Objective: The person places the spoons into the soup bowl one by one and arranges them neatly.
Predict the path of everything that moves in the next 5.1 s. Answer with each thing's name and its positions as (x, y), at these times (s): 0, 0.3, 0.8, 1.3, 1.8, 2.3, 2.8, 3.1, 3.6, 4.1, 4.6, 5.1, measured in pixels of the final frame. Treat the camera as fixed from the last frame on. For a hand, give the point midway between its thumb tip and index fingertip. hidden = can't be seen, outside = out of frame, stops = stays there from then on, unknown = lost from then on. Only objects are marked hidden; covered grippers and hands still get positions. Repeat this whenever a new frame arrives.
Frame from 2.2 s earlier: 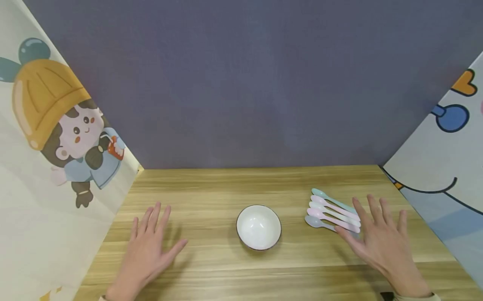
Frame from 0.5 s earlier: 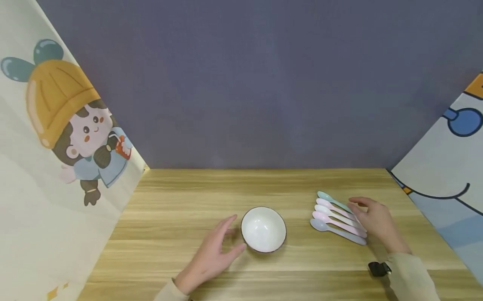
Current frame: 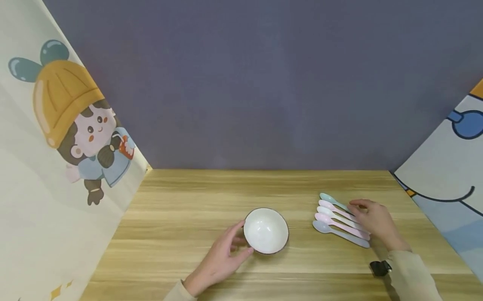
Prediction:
right hand: (353, 206) (352, 209) (353, 210) (353, 211) (353, 212) (353, 211) (358, 212) (360, 213) (360, 214) (360, 215) (356, 216) (349, 217)

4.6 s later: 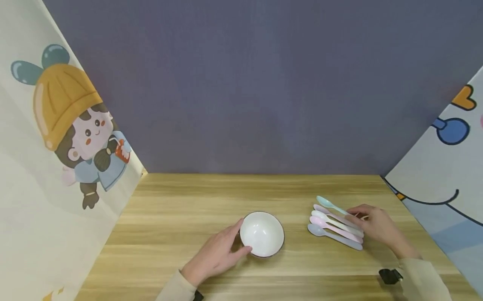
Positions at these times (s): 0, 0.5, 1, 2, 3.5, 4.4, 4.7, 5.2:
mint green plastic spoon: (340, 210) (332, 212) (330, 214) (320, 222) (303, 228) (294, 230) (291, 229) (288, 231)
right hand: (350, 218) (343, 219) (340, 221) (329, 228) (311, 235) (303, 236) (300, 235) (297, 237)

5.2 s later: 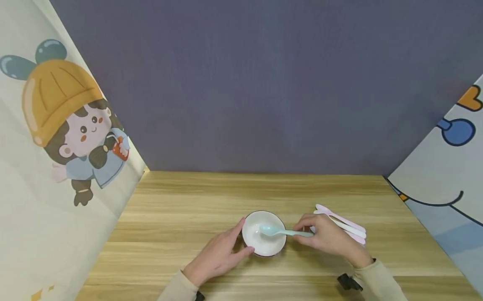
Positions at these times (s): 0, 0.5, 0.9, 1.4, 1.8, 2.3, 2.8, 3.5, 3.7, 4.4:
mint green plastic spoon: (287, 232) (278, 241) (275, 241) stops
right hand: (296, 239) (287, 248) (283, 246) (280, 244) (280, 244) (286, 240) (299, 231) (311, 227) (316, 226) (331, 222)

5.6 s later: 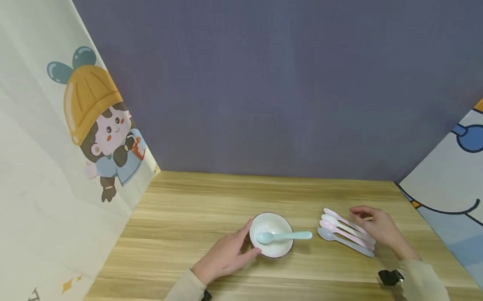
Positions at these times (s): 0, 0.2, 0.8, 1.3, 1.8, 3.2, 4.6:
right hand: (354, 216) (355, 218) (353, 224) (352, 224) (352, 225) (351, 223) (340, 224)

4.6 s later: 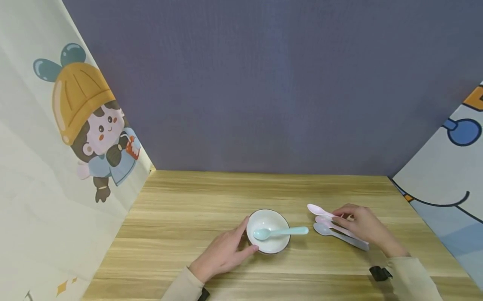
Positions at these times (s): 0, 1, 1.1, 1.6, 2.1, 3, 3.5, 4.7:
pale pink plastic spoon: (333, 217) (327, 217) (327, 217) (322, 217) (316, 216) (310, 217) (307, 218) (293, 220)
right hand: (336, 220) (330, 221) (330, 221) (326, 221) (319, 219) (312, 221) (310, 222) (297, 225)

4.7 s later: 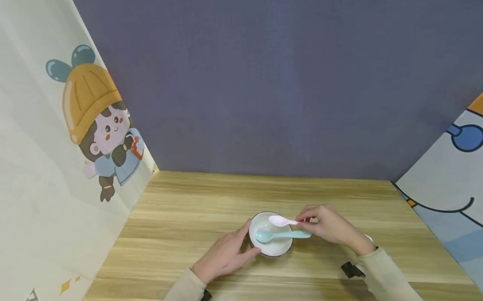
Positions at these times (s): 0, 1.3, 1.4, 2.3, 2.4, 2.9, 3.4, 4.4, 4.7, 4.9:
pale pink plastic spoon: (296, 222) (287, 225) (286, 225) (282, 229) (281, 229) (282, 231) (282, 232) (279, 238) stops
right hand: (299, 228) (290, 229) (289, 229) (284, 233) (284, 234) (284, 235) (287, 230) (299, 231) (304, 232) (308, 232)

